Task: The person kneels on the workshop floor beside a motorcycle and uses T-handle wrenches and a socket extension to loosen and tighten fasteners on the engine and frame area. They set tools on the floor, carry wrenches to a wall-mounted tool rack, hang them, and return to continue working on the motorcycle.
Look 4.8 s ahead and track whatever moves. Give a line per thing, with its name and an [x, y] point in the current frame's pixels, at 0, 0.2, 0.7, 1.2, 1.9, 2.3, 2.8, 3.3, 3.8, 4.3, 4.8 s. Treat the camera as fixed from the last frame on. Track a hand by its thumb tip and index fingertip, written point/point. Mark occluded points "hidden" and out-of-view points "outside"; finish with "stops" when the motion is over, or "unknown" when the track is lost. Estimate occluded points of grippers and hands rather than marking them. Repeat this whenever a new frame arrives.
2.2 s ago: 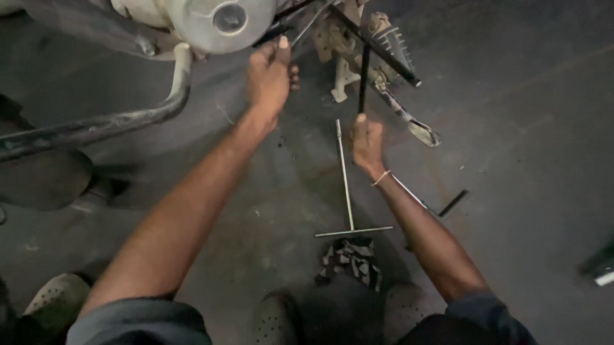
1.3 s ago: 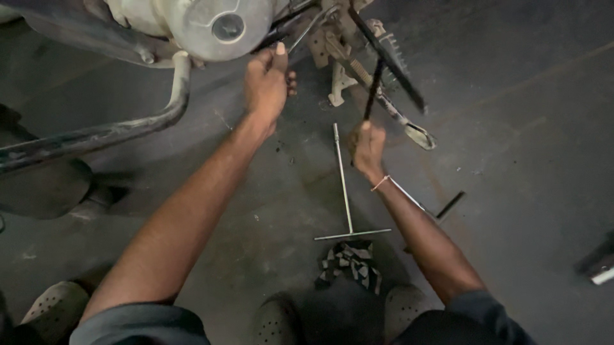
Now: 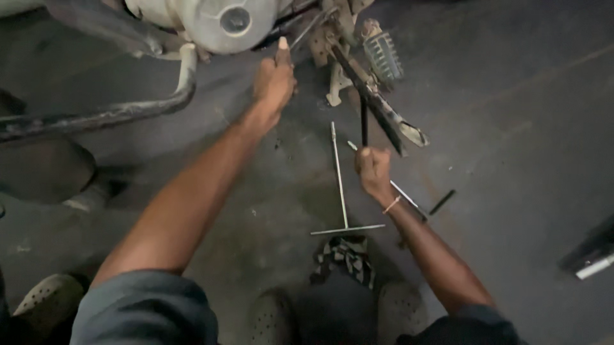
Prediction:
black T-handle socket wrench: [365, 132] [365, 112] [368, 89] [398, 109] [384, 184] [410, 230] [406, 241] stops
left hand: [284, 42]/[293, 70] [285, 47]/[293, 70] [283, 63]/[289, 82] [309, 44]/[300, 29] [271, 66]/[287, 73] [295, 165]/[289, 154] [325, 67]/[318, 59] [334, 28]/[334, 24] [329, 27]/[317, 16] [328, 26]/[316, 19] [331, 24]/[321, 13]
right hand: [365, 146]/[360, 165] [368, 131]/[367, 148] [365, 106]/[361, 121] [385, 132]/[375, 146] [389, 194]/[393, 192] [415, 242]/[422, 239] [473, 252]/[480, 235] [540, 327]/[562, 329] outside outside outside

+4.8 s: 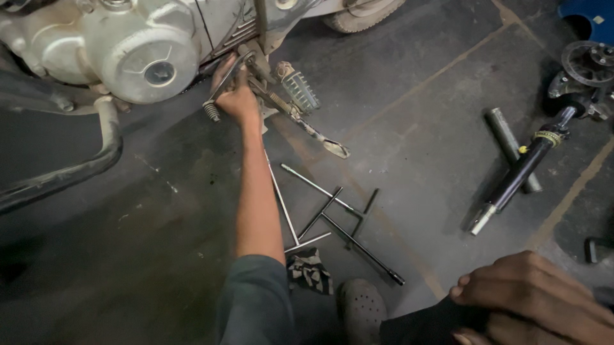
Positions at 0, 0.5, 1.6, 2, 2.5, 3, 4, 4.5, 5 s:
silver T-handle socket wrench: [279, 196] [279, 196] [279, 196] [279, 196] [279, 196] [279, 196] [279, 196] [283, 194] [287, 176]
left hand: [245, 66]/[234, 57] [242, 64]/[225, 58] [238, 63]/[222, 64] [238, 61]/[216, 62] [239, 60]/[236, 60] [237, 57]/[228, 55] [307, 281]/[304, 270] [238, 273]/[237, 257] [244, 223]/[248, 222]
right hand: [458, 326]/[482, 326] [460, 327]/[478, 326] [471, 326]/[478, 319] [468, 321]/[485, 321] [437, 296]/[449, 294] [426, 300]/[435, 294] [300, 228]/[300, 220] [270, 213]/[272, 214] [276, 176]/[272, 181]

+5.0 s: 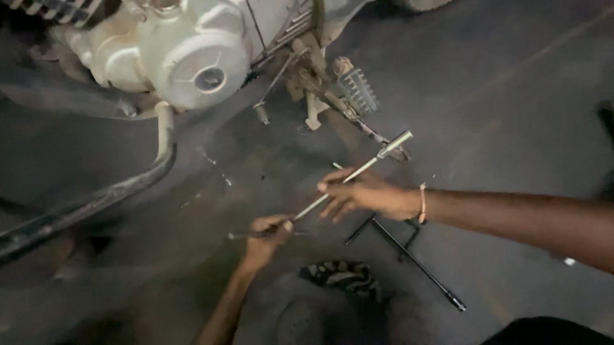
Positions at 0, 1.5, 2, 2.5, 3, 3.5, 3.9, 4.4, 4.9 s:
silver T-handle socket wrench: [338, 186] [215, 122] [231, 116] [221, 120] [224, 118] [235, 115] [236, 113] [236, 114] [225, 113]
left hand: [291, 223]/[296, 221] [137, 162]/[142, 141] [159, 135]/[159, 128] [133, 152]/[128, 143] [156, 166]/[151, 145] [147, 152]/[152, 160] [150, 129]/[158, 130] [171, 136]/[157, 151] [142, 158]/[148, 155]
right hand: [325, 185]/[321, 188] [295, 177]/[292, 173] [332, 95]/[326, 71] [325, 94]/[330, 77] [326, 90]/[331, 75] [328, 92]/[332, 77] [336, 86]/[340, 77] [331, 88]/[337, 78] [326, 88]/[333, 78]

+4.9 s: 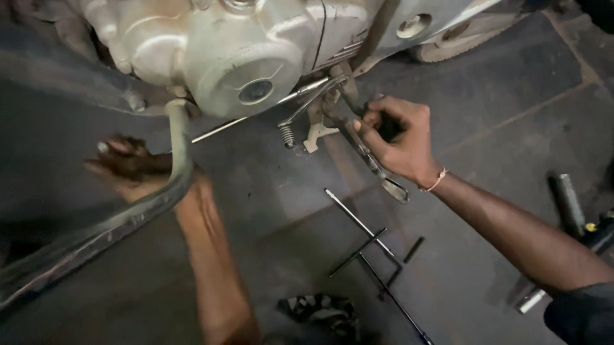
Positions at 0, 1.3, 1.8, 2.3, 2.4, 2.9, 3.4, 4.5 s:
silver T-handle socket wrench: [235, 123] [236, 116] [238, 122] [240, 125] [240, 121] [239, 120] [244, 133] [278, 118]
left hand: [126, 157]/[131, 155] [158, 147]/[167, 139] [120, 139]/[139, 140] [118, 163]/[142, 142] [122, 155]/[144, 142] [122, 176]/[131, 151] [169, 164]/[180, 164] [169, 137]/[160, 129]
right hand: [360, 122]/[369, 113] [356, 119]/[362, 109] [356, 122]/[364, 116] [360, 122]/[368, 113] [360, 123]/[368, 116] [357, 123]/[365, 117] [371, 116]/[371, 110] [359, 121]/[387, 86]

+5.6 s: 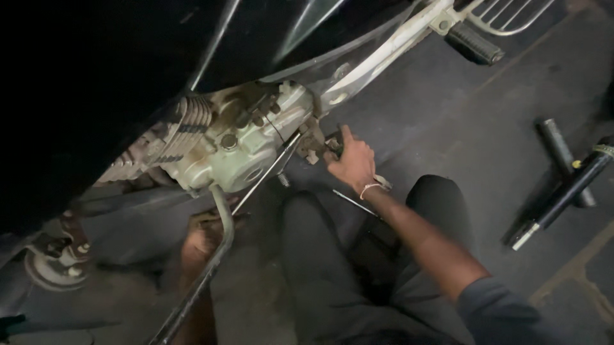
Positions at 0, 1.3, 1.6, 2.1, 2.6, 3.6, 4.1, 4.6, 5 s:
silver T-handle socket wrench: [260, 180] [283, 151] [285, 147] [285, 147] [284, 148] [239, 191] [242, 191] [233, 195] [231, 192]
left hand: [206, 213]/[223, 212] [231, 199]/[225, 202] [221, 197]/[225, 201] [210, 189]/[213, 200] [208, 186]/[215, 192] [189, 204]/[199, 201] [198, 212]/[209, 203] [208, 215]/[211, 199] [202, 191]/[225, 194]

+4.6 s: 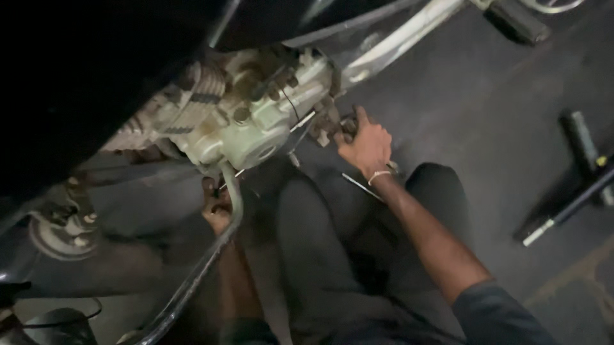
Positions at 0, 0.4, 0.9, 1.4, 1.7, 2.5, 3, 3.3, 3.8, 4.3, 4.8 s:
silver T-handle socket wrench: [242, 172] [240, 170] [253, 166] [253, 162] [258, 162] [259, 160] [277, 155] [278, 153] [282, 160] [270, 160] [260, 167]
left hand: [215, 191]/[219, 176] [210, 167]/[234, 172] [225, 168]/[233, 175] [216, 163]/[224, 163] [229, 158]/[221, 167] [197, 175]/[212, 172] [218, 188]/[225, 189] [213, 189]/[236, 170] [230, 189]/[247, 185] [226, 179]/[233, 184] [246, 179]/[241, 186]
right hand: [337, 136]/[356, 106] [338, 135]/[355, 107] [338, 136]/[355, 107] [341, 132]/[357, 107] [340, 132]/[356, 105] [342, 131]/[356, 107] [343, 133]/[359, 108] [344, 131]/[356, 107] [348, 124]/[369, 88] [339, 130]/[367, 96] [340, 133]/[368, 97]

